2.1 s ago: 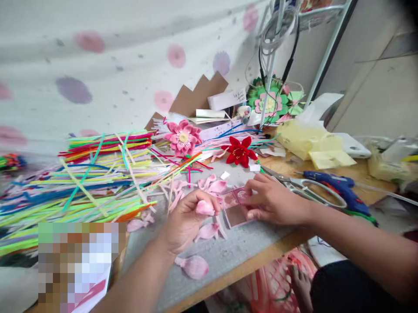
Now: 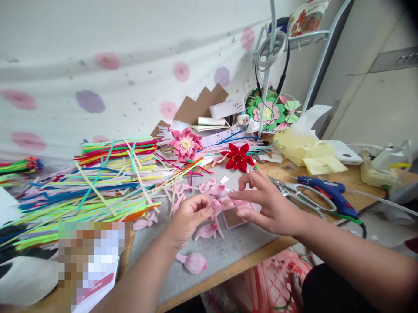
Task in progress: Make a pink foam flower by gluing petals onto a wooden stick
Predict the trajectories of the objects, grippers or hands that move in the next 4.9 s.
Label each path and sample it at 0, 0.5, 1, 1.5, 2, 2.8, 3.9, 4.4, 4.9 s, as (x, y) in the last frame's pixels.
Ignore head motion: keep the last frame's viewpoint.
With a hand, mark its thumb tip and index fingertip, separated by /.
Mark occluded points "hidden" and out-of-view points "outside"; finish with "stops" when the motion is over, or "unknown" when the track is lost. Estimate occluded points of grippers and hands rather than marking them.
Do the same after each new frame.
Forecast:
pink petal: (215, 206) (182, 242) (194, 267) (195, 257) stops
pink petal: (195, 263) (195, 263) (195, 263) (195, 263) (199, 255) (205, 267) (203, 267) (203, 269) (198, 251)
left hand: (217, 207)/(212, 212) (181, 231)/(180, 240) (196, 278)/(195, 262) (185, 272)/(190, 265) (190, 262)/(195, 253) (195, 271)/(197, 275) (193, 277)/(198, 295) (191, 278)/(199, 293) (189, 258)/(191, 262)
right hand: (236, 216)/(226, 200) (254, 200)/(245, 188) (252, 206)/(243, 195) (253, 214)/(247, 206) (246, 217)/(241, 209) outside/(211, 269) outside/(204, 263) outside/(209, 265) (241, 269)/(218, 236)

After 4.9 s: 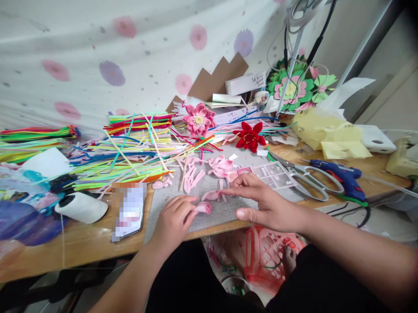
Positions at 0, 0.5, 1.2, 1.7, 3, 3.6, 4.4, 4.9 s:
pink petal: (203, 208) (186, 205) (186, 209) stops
pink petal: (159, 184) (159, 184) (162, 188) (154, 180) (210, 186) (217, 191) (215, 191) (209, 191)
left hand: (195, 210)/(197, 212) (178, 212)/(180, 210) (169, 188)/(165, 188) (156, 190)/(153, 187) (207, 196)/(203, 195) (210, 206)/(212, 208) (208, 203)/(208, 207) (208, 202)/(203, 208)
right hand: (236, 215)/(220, 193) (243, 203)/(228, 183) (253, 184)/(246, 176) (247, 187)/(245, 180) (249, 182)/(246, 178) (234, 206)/(222, 173) (233, 212)/(220, 188) (245, 185)/(245, 183)

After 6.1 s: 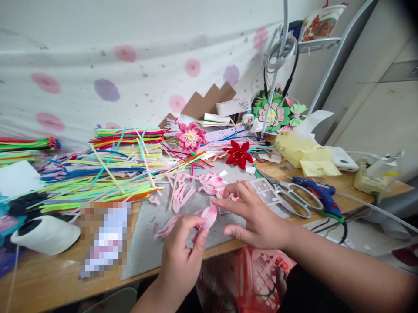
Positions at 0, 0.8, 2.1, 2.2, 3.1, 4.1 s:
pink petal: (208, 217) (160, 221) hidden hidden (162, 219) (162, 219)
pink petal: hidden hidden (188, 205) (198, 209) (210, 212) (214, 212)
left hand: (203, 230)/(205, 224) (153, 223)/(153, 226) (195, 202)/(191, 201) (202, 204)/(200, 197) (215, 214)/(204, 199) (217, 214)/(207, 204)
right hand: (223, 238)/(210, 206) (237, 201)/(232, 190) (235, 221)/(213, 196) (235, 225)/(214, 196) (226, 237)/(215, 206) (238, 225)/(223, 194)

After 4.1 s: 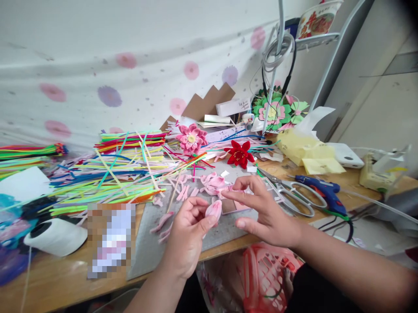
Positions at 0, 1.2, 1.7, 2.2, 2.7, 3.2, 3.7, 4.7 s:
pink petal: (214, 212) (207, 218) (208, 215) (202, 213) (202, 214) (205, 218) (180, 215) (156, 221)
left hand: (217, 214)/(207, 205) (212, 212)/(211, 221) (210, 212)/(209, 218) (204, 211)/(199, 225) (207, 211)/(201, 226) (210, 212)/(204, 226) (182, 212)/(179, 221) (157, 204)/(159, 206)
right hand: (237, 224)/(222, 194) (225, 242)/(211, 208) (224, 244)/(210, 211) (234, 206)/(235, 200) (223, 227)/(212, 196) (220, 240)/(208, 210) (238, 204)/(234, 193) (244, 199)/(239, 190)

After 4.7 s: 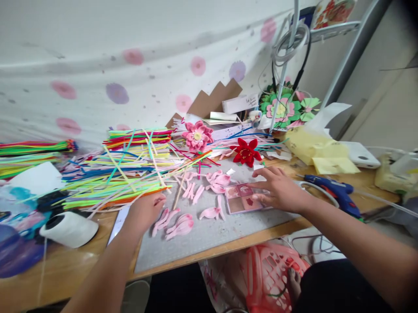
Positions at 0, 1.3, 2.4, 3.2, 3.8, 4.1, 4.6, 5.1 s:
pink petal: (160, 199) (222, 205) (218, 203) (224, 207) (226, 207) (223, 208) (218, 207) (214, 204)
left hand: (164, 200)/(167, 202) (217, 211)/(214, 207) (221, 212)/(215, 197) (224, 214)/(221, 215) (225, 215)/(222, 216) (223, 216)/(219, 217) (216, 218)/(213, 218) (212, 213)/(209, 215)
right hand: (253, 198)/(247, 188) (236, 226)/(225, 197) (249, 203)/(246, 197) (238, 234)/(224, 204) (240, 230)/(227, 200) (241, 233)/(226, 203) (235, 232)/(219, 206) (247, 204)/(242, 197)

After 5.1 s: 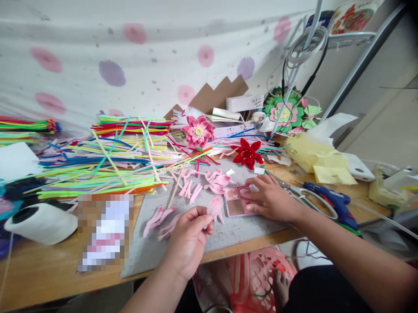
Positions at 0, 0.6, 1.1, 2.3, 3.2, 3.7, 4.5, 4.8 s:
pink petal: (215, 207) (219, 211) (219, 211) (219, 213) (225, 219) (214, 222) (158, 219) (155, 219)
left hand: (213, 216)/(209, 218) (217, 218)/(214, 221) (219, 221)/(218, 217) (218, 223)/(216, 219) (224, 228)/(221, 224) (209, 229)/(206, 233) (162, 219)/(164, 214) (199, 226)/(204, 216)
right hand: (247, 208)/(242, 200) (229, 240)/(220, 205) (238, 246)/(224, 206) (242, 256)/(224, 214) (244, 248)/(229, 206) (248, 215)/(238, 195) (263, 196)/(262, 197) (261, 193)/(268, 199)

